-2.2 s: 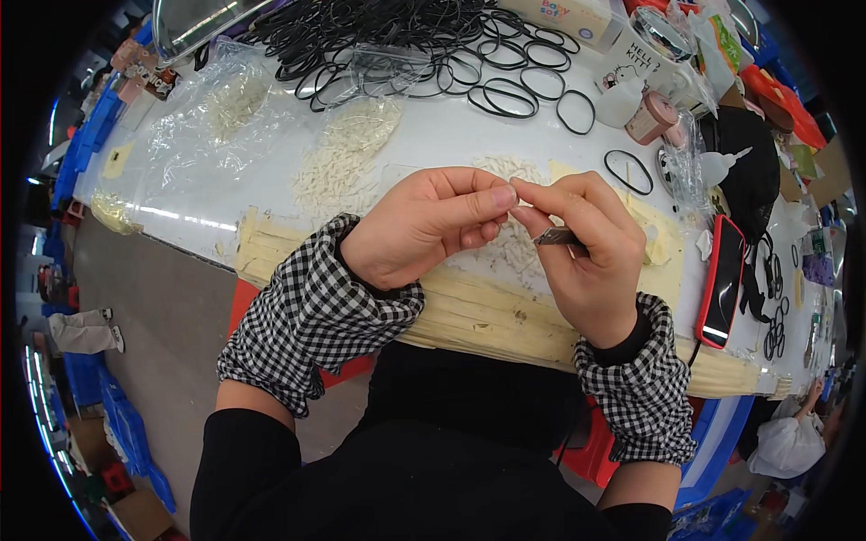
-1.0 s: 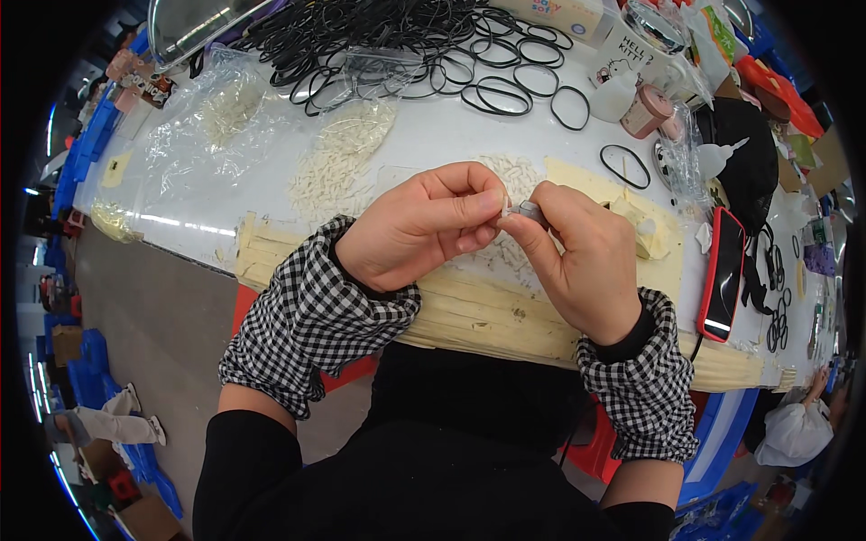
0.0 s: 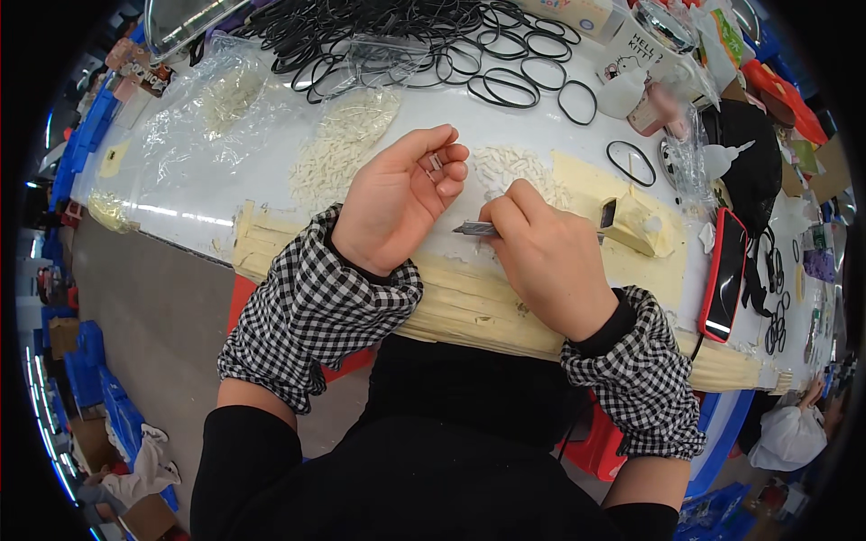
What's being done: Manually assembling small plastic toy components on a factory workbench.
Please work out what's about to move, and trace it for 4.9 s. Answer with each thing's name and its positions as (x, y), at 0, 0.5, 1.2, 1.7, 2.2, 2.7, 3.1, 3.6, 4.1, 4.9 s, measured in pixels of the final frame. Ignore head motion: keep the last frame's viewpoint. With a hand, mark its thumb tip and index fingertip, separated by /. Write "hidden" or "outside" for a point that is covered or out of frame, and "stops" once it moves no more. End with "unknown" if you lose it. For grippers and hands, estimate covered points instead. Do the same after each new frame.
metal craft knife: (478, 229) (536, 203) (532, 190) (531, 192) (545, 180) (495, 215) (547, 186) (554, 217) (547, 223) (563, 224)
small white plastic piece: hidden hidden (506, 189) (508, 191) (467, 150) hidden hidden hidden hidden hidden
left hand: (435, 131)/(450, 140) (497, 166)/(511, 201) (489, 167)/(501, 183) (492, 172)/(500, 184) (455, 135)/(469, 144) (446, 133)/(462, 138) (497, 175)/(512, 189) (488, 161)/(509, 182) (490, 157)/(508, 180) (491, 169)/(513, 190)
right hand: (497, 241)/(498, 222) (527, 204)/(531, 182) (508, 202)/(549, 203) (507, 206)/(549, 210) (519, 201)/(548, 196) (508, 228)/(519, 212) (534, 192)/(541, 178) (529, 193)/(529, 178) (522, 189)/(536, 186) (528, 201)/(525, 175)

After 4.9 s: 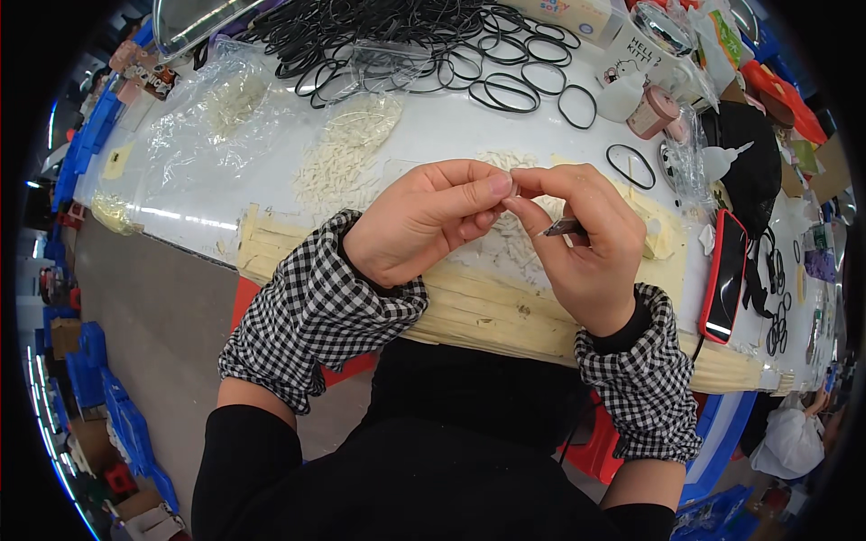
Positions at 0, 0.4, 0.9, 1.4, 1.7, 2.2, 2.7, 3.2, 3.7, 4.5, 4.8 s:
metal craft knife: (563, 227) (548, 192) (533, 194) (530, 199) (533, 196) (519, 204) (484, 229) (525, 204) (565, 195) (573, 200) (568, 212)
small white plastic piece: (513, 192) (506, 186) (507, 193) (507, 196) (507, 196) (463, 149) (468, 145) hidden hidden hidden hidden
left hand: (492, 173)/(514, 194) (489, 163)/(511, 188) (493, 175)/(508, 196) (497, 176)/(508, 194) (494, 177)/(509, 196) (447, 137)/(457, 145) (446, 134)/(456, 138) (456, 142)/(466, 144) (500, 181)/(512, 185) (506, 187)/(519, 203) (502, 173)/(521, 196)
right hand: (528, 204)/(526, 179) (508, 207)/(530, 181) (504, 208)/(543, 207) (504, 213)/(543, 216) (503, 209)/(544, 214) (510, 219)/(531, 213) (506, 231)/(507, 223) (527, 211)/(527, 194) (541, 194)/(545, 166) (545, 195)/(552, 161) (535, 199)/(542, 158)

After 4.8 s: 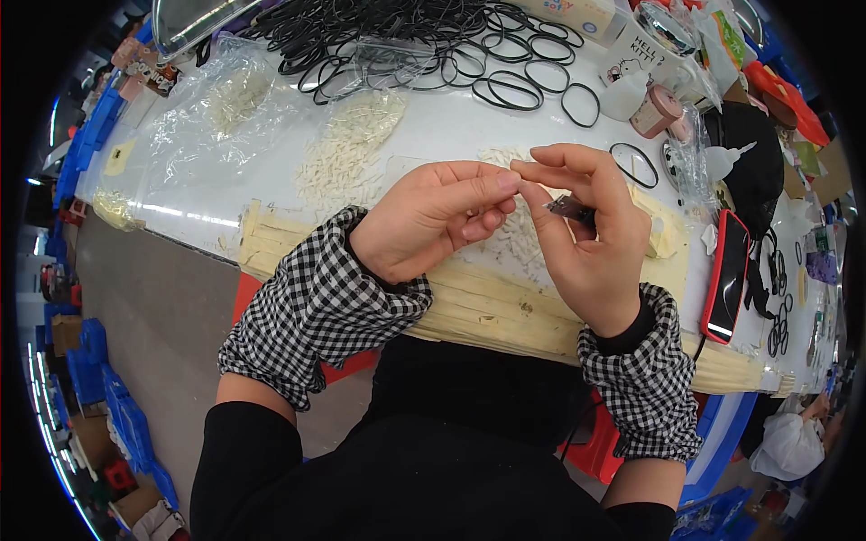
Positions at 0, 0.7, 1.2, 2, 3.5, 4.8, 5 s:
metal craft knife: (571, 210) (541, 188) (537, 193) (541, 193) (552, 198) (549, 194) (543, 203)
left hand: (505, 170)/(524, 194) (494, 162)/(504, 179) (496, 168)/(506, 181) (498, 173)/(502, 186) (496, 164)/(511, 178) (507, 178)/(515, 197) (504, 182)/(513, 202)
right hand: (538, 197)/(546, 156) (512, 200)/(554, 197) (511, 206)/(555, 209) (510, 205)/(553, 215) (548, 211)/(549, 192) (511, 219)/(545, 205) (512, 219)/(553, 215)

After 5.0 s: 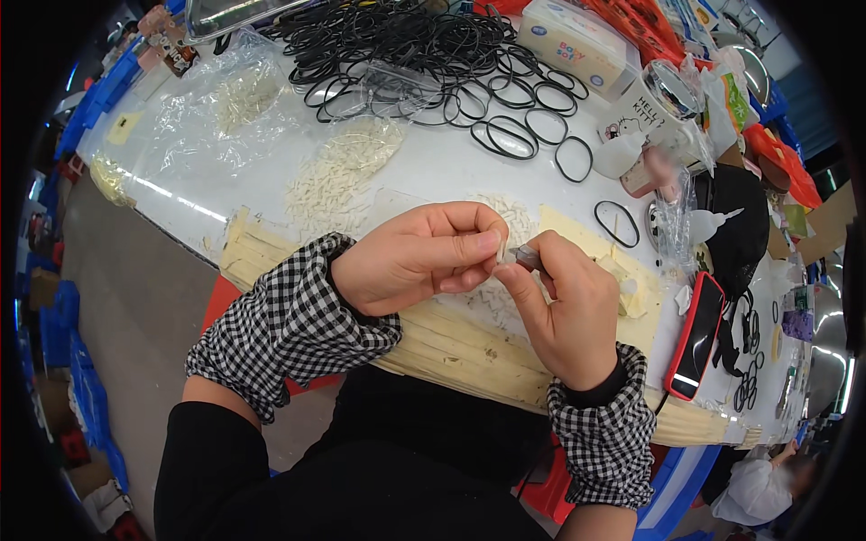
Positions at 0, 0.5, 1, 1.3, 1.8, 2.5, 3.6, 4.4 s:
small white plastic piece: (502, 253) (497, 261) (497, 261) (495, 262) (469, 212) hidden hidden hidden
small white plastic piece: hidden hidden hidden hidden hidden (492, 243) (491, 242) (445, 189)
handful of small white plastic pieces: hidden hidden hidden hidden (441, 226) hidden hidden (422, 209)
left hand: (492, 235)/(497, 255) (493, 243)/(495, 259) (490, 243)/(492, 260) (491, 243)/(492, 260) (462, 195)/(465, 207) (484, 218)/(499, 252) (479, 218)/(490, 237) (440, 171)/(448, 181)
right hand: (493, 270)/(534, 270) (491, 275)/(530, 279) (489, 274)/(527, 278) (488, 273)/(525, 281) (499, 265)/(528, 264) (511, 261)/(515, 241) (484, 255)/(523, 263) (492, 259)/(516, 256)

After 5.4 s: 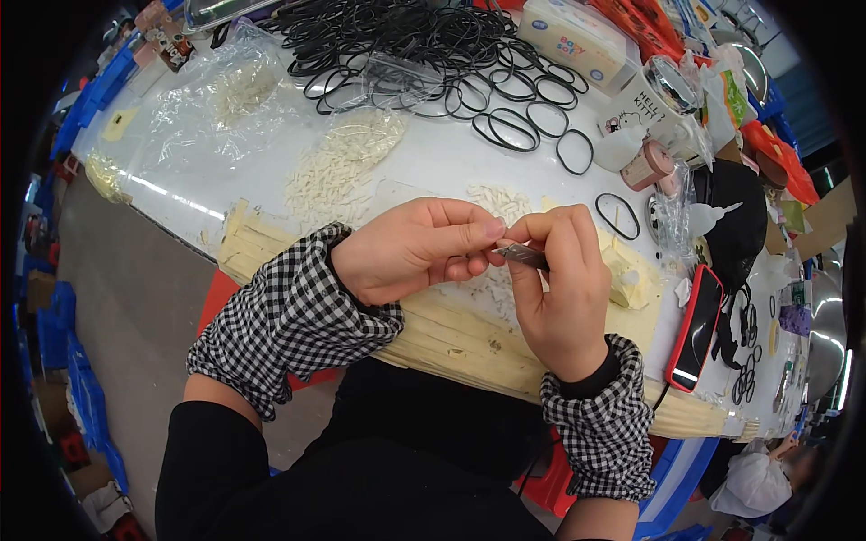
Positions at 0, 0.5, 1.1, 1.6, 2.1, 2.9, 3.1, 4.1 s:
metal craft knife: (524, 256) (538, 249) (517, 243) (516, 243) (533, 232) (541, 229) (529, 248) (522, 246)
small white plastic piece: hidden (497, 235) (494, 239) (492, 240) (474, 205) hidden hidden hidden
left hand: (493, 219)/(508, 243) (488, 210)/(493, 229) (492, 205)/(498, 238) (492, 206)/(497, 238) (469, 177)/(479, 201) (490, 208)/(506, 230) (488, 211)/(502, 233) (485, 198)/(495, 229)
right hand: (513, 254)/(520, 235) (506, 254)/(518, 241) (485, 253)/(525, 259) (485, 252)/(525, 260) (502, 244)/(532, 244) (529, 232)/(537, 219) (515, 241)/(521, 228) (491, 247)/(512, 237)

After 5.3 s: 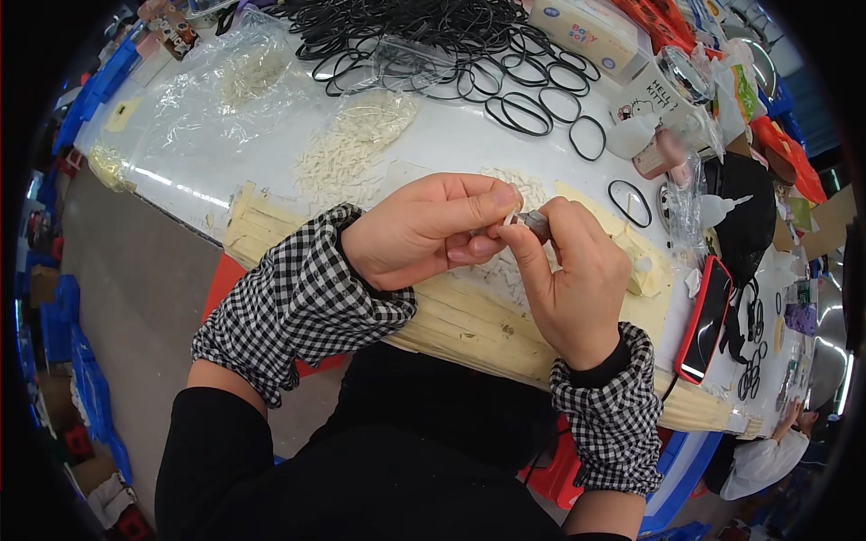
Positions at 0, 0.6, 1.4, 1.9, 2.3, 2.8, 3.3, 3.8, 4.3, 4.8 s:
metal craft knife: (534, 223) (522, 237) (542, 249) (554, 220) (538, 223) (537, 229) (538, 229) (533, 233) (503, 246) (542, 236)
small white plastic piece: hidden hidden (517, 214) (513, 215) (515, 220) (518, 227) (517, 226) (509, 222) (466, 171) hidden
left hand: (511, 185)/(519, 223) (454, 147)/(470, 155) (509, 197)/(513, 219) (505, 193)/(506, 218) (508, 194)/(506, 220) (507, 199)/(513, 217) (504, 200)/(511, 216) (506, 196)/(502, 218) (464, 152)/(481, 159) (508, 200)/(511, 225)
right hand: (500, 228)/(540, 238) (514, 250)/(532, 245) (535, 240)/(537, 220) (515, 229)/(540, 219) (506, 234)/(549, 248) (505, 240)/(546, 250) (502, 237)/(544, 248) (510, 234)/(546, 245) (502, 262)/(516, 252) (535, 238)/(537, 222)

